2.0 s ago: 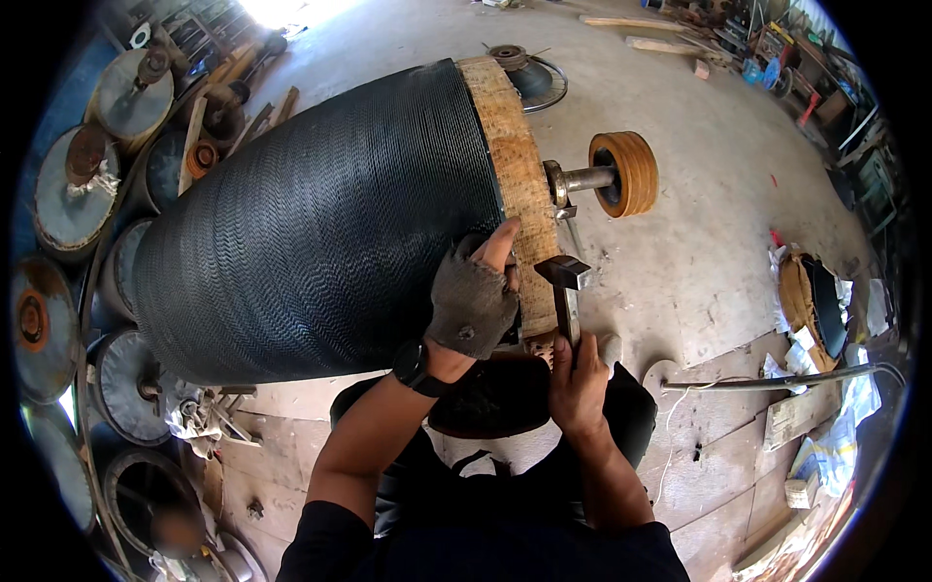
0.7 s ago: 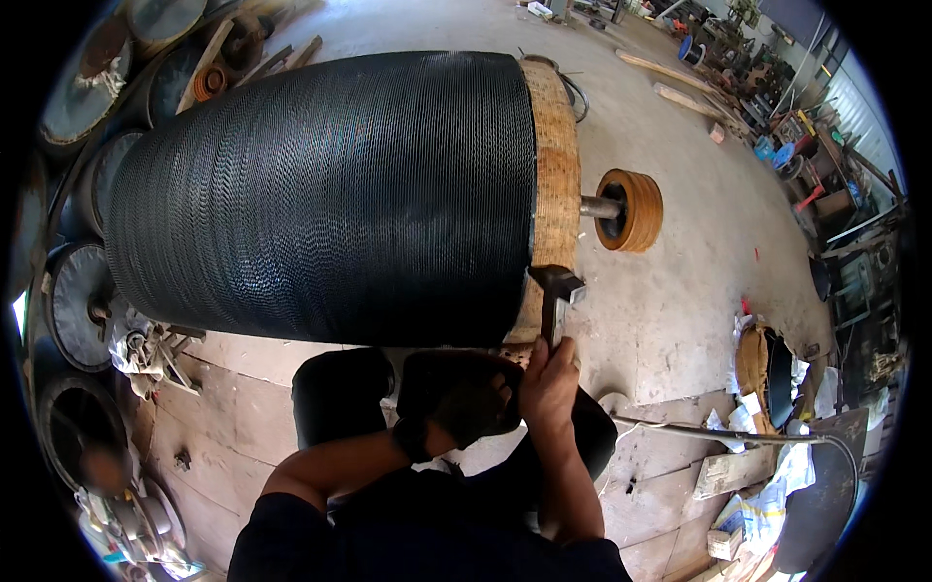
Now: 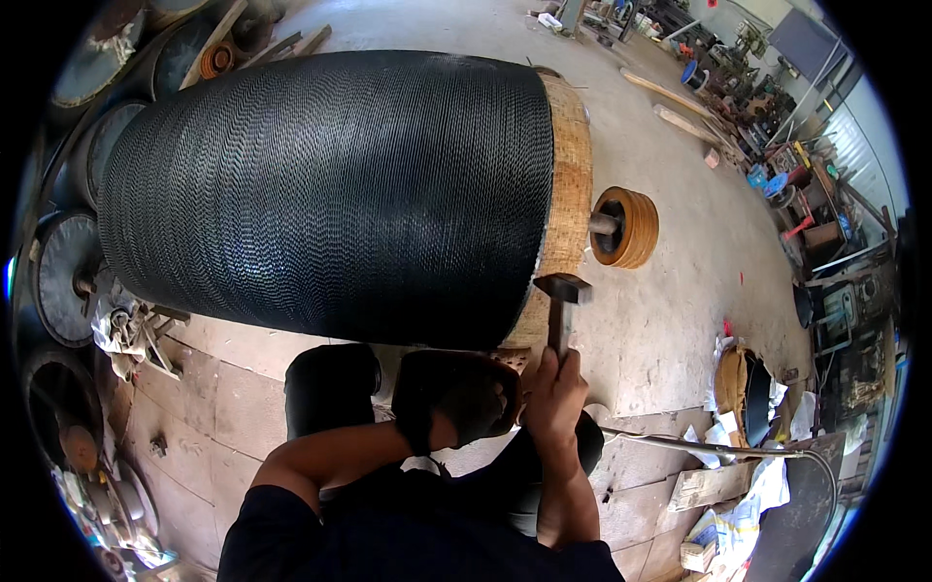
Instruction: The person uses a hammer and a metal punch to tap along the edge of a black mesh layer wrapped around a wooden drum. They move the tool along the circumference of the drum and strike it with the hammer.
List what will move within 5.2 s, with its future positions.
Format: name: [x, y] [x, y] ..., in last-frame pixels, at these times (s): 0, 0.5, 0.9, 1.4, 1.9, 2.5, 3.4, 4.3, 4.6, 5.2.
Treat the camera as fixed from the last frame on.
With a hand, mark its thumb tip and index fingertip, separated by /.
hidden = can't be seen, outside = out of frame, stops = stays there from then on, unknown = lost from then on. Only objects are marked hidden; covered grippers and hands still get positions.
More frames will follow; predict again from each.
steel hammer with wooden handle: [561, 306] [621, 365] [623, 368] [585, 270] [611, 300] [624, 318] [553, 318] [596, 344] [581, 334] [560, 312]
left hand: [500, 409]/[492, 400] [498, 403]/[490, 393] [497, 355]/[498, 344] [471, 230]/[494, 206] [472, 230]/[495, 207] [467, 213]/[493, 189] [514, 285]/[538, 252] [518, 324]/[536, 274] [497, 404]/[491, 387] [496, 406]/[491, 395]
right hand: [549, 351]/[556, 359] [569, 371]/[559, 378] [563, 360]/[562, 369] [573, 317]/[569, 331] [568, 317]/[571, 325] [577, 322]/[583, 321] [541, 361]/[554, 353] [560, 361]/[565, 355] [550, 360]/[551, 361] [551, 352]/[546, 362]

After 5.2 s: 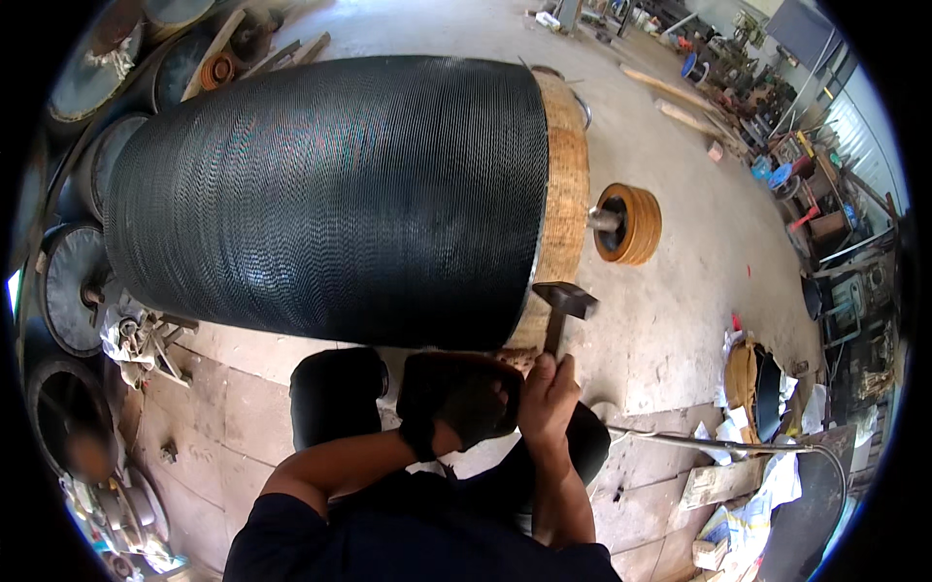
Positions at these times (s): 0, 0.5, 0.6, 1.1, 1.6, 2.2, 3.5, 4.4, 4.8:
steel hammer with wooden handle: [561, 314] [617, 366] [598, 344] [562, 321] [595, 347] [568, 316] [564, 304] [558, 310] [578, 318]
left hand: [501, 410]/[496, 400] [503, 407]/[498, 399] [505, 410]/[498, 403] [511, 414]/[509, 403] [471, 247]/[493, 227] [472, 201]/[488, 191] [526, 293]/[532, 238] [495, 411]/[487, 406] [501, 409]/[488, 403]
right hand: [553, 355]/[549, 365] [566, 371]/[561, 382] [557, 359]/[560, 368] [545, 358]/[553, 364] [555, 365]/[565, 354] [550, 358]/[557, 361] [552, 353]/[559, 353] [551, 352]/[550, 362] [561, 358]/[555, 363]

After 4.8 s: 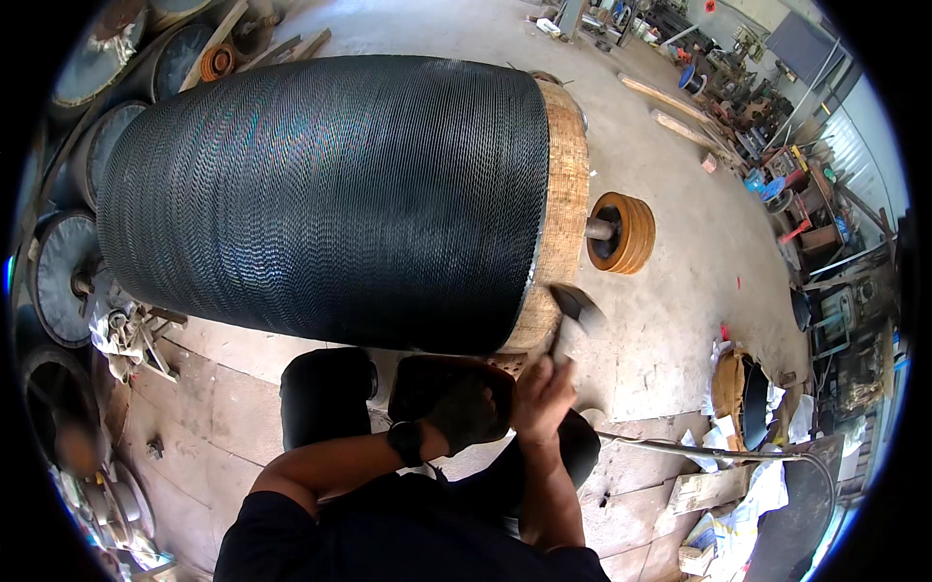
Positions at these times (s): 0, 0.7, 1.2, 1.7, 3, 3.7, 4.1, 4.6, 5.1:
steel hammer with wooden handle: [572, 323] [587, 334] [586, 329] [572, 323] [554, 314] [553, 302] [586, 340] [559, 301] [589, 328]
left hand: [492, 412]/[479, 405] [495, 355]/[498, 339] [487, 247]/[496, 227] [492, 238]/[506, 217] [517, 292]/[530, 277] [525, 282]/[541, 238] [512, 356]/[520, 317] [499, 413]/[491, 406] [507, 396]/[508, 383]
right hand: [554, 362]/[548, 367] [545, 359]/[549, 366] [556, 357]/[550, 365] [552, 361]/[548, 372] [540, 354]/[544, 357] [536, 353]/[548, 350] [542, 358]/[556, 352] [551, 348]/[546, 356] [550, 354]/[552, 358]

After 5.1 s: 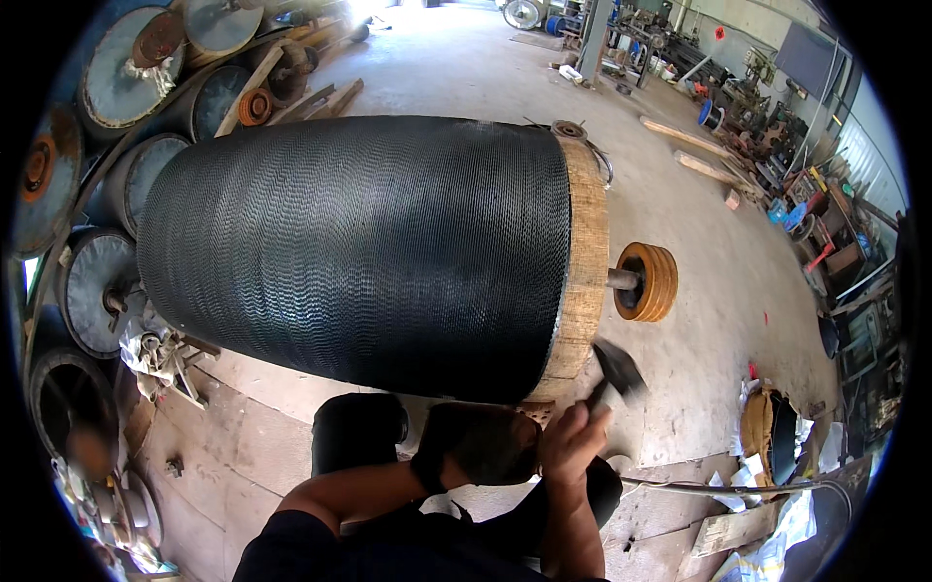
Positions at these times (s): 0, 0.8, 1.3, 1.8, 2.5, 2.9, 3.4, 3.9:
steel hammer with wooden handle: [610, 378] [587, 368] [630, 422] [576, 357] [566, 366] [574, 373] [574, 375] [627, 435]
wooden drum wrapped in black mesh: [373, 256] [384, 255] stops
left hand: [531, 443]/[532, 431] [508, 293]/[526, 278] [511, 286]/[528, 270] [505, 261]/[522, 249] [534, 352]/[556, 318] [547, 346]/[560, 308] [524, 452]/[524, 436] [520, 461]/[516, 451]
right hand: [573, 404]/[575, 407] [570, 410]/[569, 417] [577, 411]/[578, 412] [556, 399]/[579, 386] [555, 408]/[560, 414] [560, 413]/[566, 415] [562, 414]/[567, 417] [573, 426]/[573, 423]

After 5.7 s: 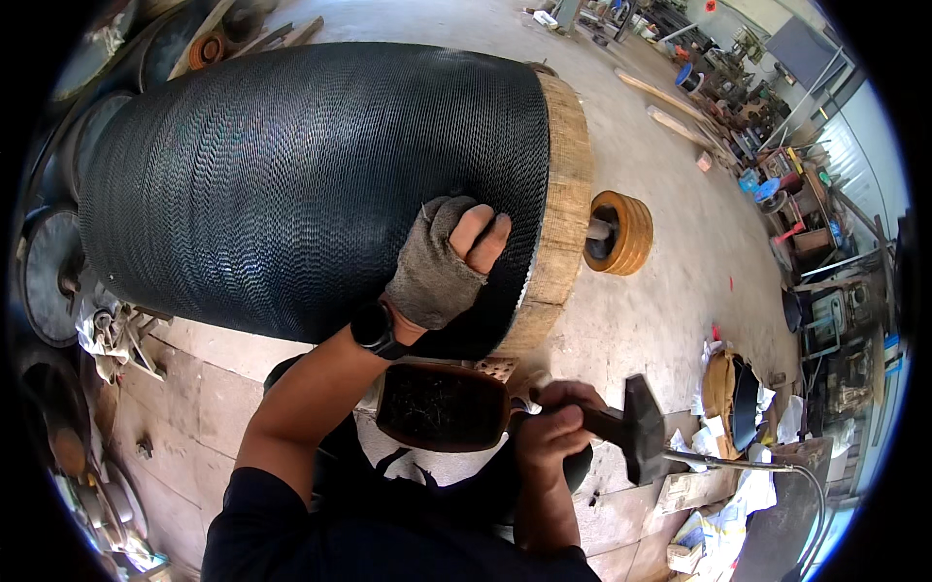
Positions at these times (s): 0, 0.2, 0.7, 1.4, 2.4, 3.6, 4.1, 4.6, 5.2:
steel hammer with wooden handle: [625, 429] [571, 338] [565, 328] [541, 324] [540, 331] [624, 400] [558, 319] [556, 339] [555, 319]
left hand: [484, 243]/[513, 218] [486, 243]/[516, 217] [487, 234]/[518, 210] [498, 288]/[520, 260] [517, 298]/[536, 248] [488, 417]/[479, 410] [485, 421]/[484, 414] [496, 427]/[498, 418] [462, 251]/[471, 235]
right hand: [564, 395]/[553, 402] [543, 379]/[539, 386] [538, 366]/[538, 374] [519, 364]/[533, 363] [520, 371]/[534, 362] [553, 391]/[545, 391] [541, 367]/[545, 377] [545, 372]/[542, 384] [544, 369]/[545, 376]

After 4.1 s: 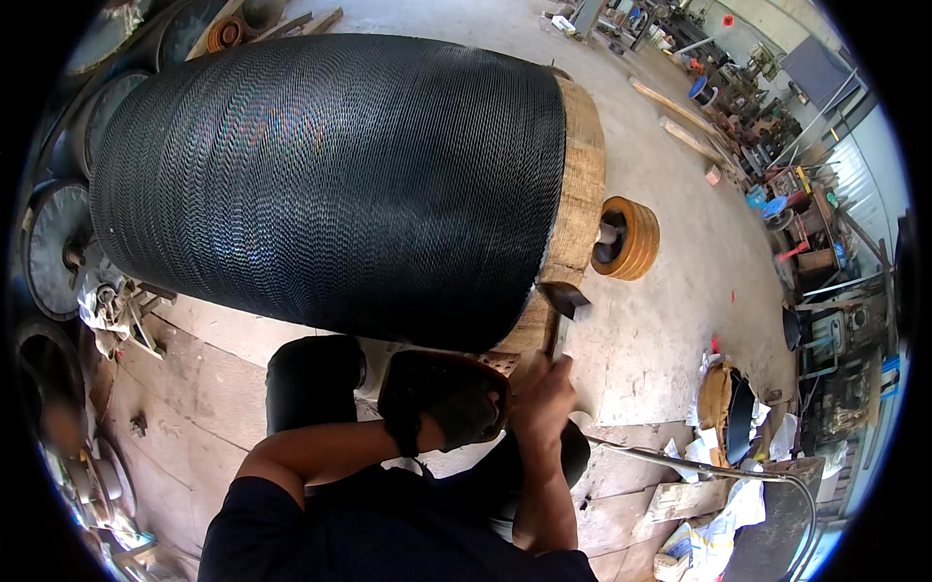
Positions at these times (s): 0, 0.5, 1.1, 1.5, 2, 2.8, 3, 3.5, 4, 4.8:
steel hammer with wooden handle: [561, 314] [558, 334] [558, 314] [565, 318] [540, 332] [539, 322] [544, 312] [553, 300] [568, 330] [558, 308]
left hand: [484, 415]/[483, 408] [495, 421]/[497, 411] [470, 242]/[480, 226] [475, 235]/[490, 219] [461, 187]/[483, 178] [508, 277]/[529, 249] [519, 278]/[538, 240] [524, 280]/[545, 227] [495, 371]/[509, 344] [481, 405]/[474, 397]
right hand: [542, 361]/[546, 371] [546, 366]/[543, 378] [545, 363]/[545, 370] [544, 356]/[541, 370] [525, 364]/[534, 364] [526, 361]/[533, 361] [526, 358]/[540, 351] [532, 354]/[550, 348] [542, 364]/[556, 355] [549, 354]/[546, 359]

